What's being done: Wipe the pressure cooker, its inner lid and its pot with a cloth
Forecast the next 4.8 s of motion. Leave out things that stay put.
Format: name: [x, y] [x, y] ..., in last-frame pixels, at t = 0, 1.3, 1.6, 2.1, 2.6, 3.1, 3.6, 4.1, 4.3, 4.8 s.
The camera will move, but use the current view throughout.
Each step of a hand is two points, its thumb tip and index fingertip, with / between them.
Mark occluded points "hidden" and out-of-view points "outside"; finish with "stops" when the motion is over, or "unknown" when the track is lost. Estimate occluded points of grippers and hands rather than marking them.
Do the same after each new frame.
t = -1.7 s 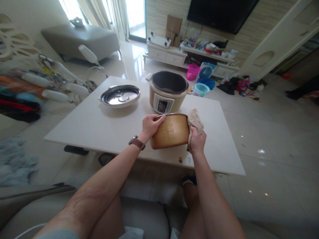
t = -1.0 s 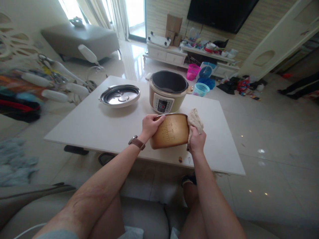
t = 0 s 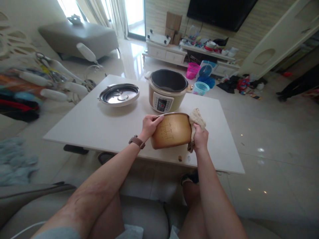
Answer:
golden inner pot: [171, 130] [171, 131] [173, 131] [168, 136] [172, 131] stops
beige patterned cloth: [196, 123] [197, 124] [198, 123] [181, 118] [197, 123] [195, 119] [193, 119] [197, 123] [192, 119] [194, 118]
right hand: [195, 123]/[193, 121] [195, 123]/[193, 121] [197, 123]/[195, 120] [175, 131]/[173, 119] [196, 122]/[194, 120] [192, 122]/[191, 117] [190, 124]/[189, 118] [195, 123]/[193, 120] [189, 124]/[189, 118] [190, 123]/[190, 118]

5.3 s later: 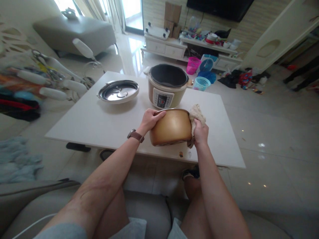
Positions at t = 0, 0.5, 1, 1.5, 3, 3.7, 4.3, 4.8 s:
beige patterned cloth: [196, 118] [186, 115] [196, 116] [196, 116] [193, 116] [195, 115] [195, 115] [180, 115]
right hand: [195, 119]/[193, 117] [184, 122]/[183, 114] [194, 118]/[192, 116] [194, 119]/[192, 116] [191, 119]/[189, 115] [193, 118]/[191, 114] [194, 119]/[192, 115] [176, 128]/[173, 118]

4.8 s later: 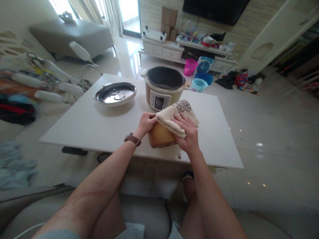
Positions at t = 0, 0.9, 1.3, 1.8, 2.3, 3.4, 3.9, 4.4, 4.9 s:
golden inner pot: [164, 133] [169, 129] [167, 133] [170, 129] [171, 129] [170, 129] [170, 129] [170, 130] [172, 130]
beige patterned cloth: [177, 117] [195, 117] [181, 116] [194, 116] [195, 116] [194, 115] [194, 115] [192, 114] [196, 116]
right hand: [173, 130]/[171, 120] [193, 119]/[192, 116] [175, 128]/[174, 116] [192, 119]/[190, 115] [193, 119]/[192, 115] [191, 119]/[190, 115] [190, 119]/[189, 114] [189, 118]/[188, 113] [194, 118]/[193, 115]

